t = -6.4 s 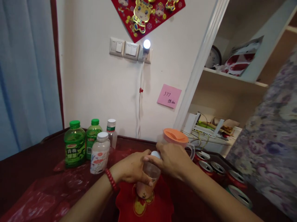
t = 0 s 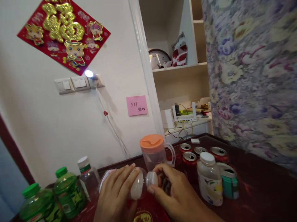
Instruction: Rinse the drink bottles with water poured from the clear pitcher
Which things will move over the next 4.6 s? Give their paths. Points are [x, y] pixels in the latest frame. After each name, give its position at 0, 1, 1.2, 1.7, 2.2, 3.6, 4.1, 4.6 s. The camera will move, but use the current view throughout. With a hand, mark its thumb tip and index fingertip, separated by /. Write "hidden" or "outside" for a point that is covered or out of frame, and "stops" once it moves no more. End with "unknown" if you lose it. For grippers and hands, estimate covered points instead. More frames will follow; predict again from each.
clear pitcher with orange lid: [154, 155] [154, 155] [154, 155] [154, 155] [154, 155] hidden [150, 180] [149, 178]
clear bottle with white and red label: [125, 184] [133, 187] [135, 200] [136, 204] [131, 209] [129, 216] [128, 220] [128, 220]
white bottle cap: [152, 181] [165, 172] [179, 193] [185, 204] [187, 208] stops
left hand: [130, 192]/[138, 171] [138, 194]/[131, 168] [141, 198]/[135, 171] [141, 209]/[137, 176] outside/[135, 186] outside/[131, 194] outside/[131, 194] outside/[131, 195]
right hand: [153, 188]/[153, 181] [169, 184]/[159, 168] [186, 201]/[176, 189] [190, 210]/[182, 195] [170, 150]/[169, 144] unknown

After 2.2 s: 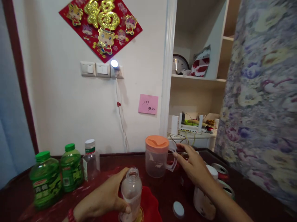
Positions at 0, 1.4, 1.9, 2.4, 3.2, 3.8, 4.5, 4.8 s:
clear pitcher with orange lid: [156, 157] hidden [162, 174] [161, 172] [162, 172] [157, 173] [156, 172] [155, 172]
clear bottle with white and red label: [131, 196] [127, 202] [125, 205] stops
left hand: [130, 209]/[136, 177] outside/[131, 183] outside/[131, 183] outside/[131, 184] outside/[131, 183] outside/[131, 183] outside/[132, 183] outside/[132, 182]

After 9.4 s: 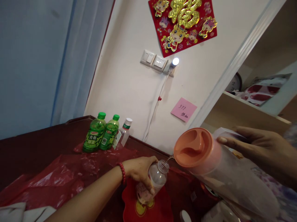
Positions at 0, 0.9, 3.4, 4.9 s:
clear pitcher with orange lid: [226, 171] [226, 171] hidden [179, 160]
clear bottle with white and red label: [153, 182] [153, 182] [153, 181] [159, 178]
left hand: [151, 197]/[158, 168] [151, 197]/[158, 168] [153, 196]/[159, 169] [157, 187]/[164, 165]

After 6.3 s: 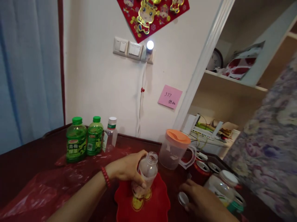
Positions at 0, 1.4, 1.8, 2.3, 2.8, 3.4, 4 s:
white bottle cap: [183, 199] [152, 157] [153, 158] [155, 158] stops
left hand: [146, 189]/[150, 162] [147, 188]/[156, 158] [147, 188]/[157, 158] [147, 191]/[154, 160] [148, 194]/[154, 162] [146, 192]/[151, 165] [147, 193]/[153, 164]
right hand: [194, 206]/[181, 198] [156, 163]/[147, 152] [157, 165]/[147, 153] [157, 161]/[148, 150] [154, 160]/[148, 153] [153, 161]/[154, 158] [153, 161]/[152, 150]

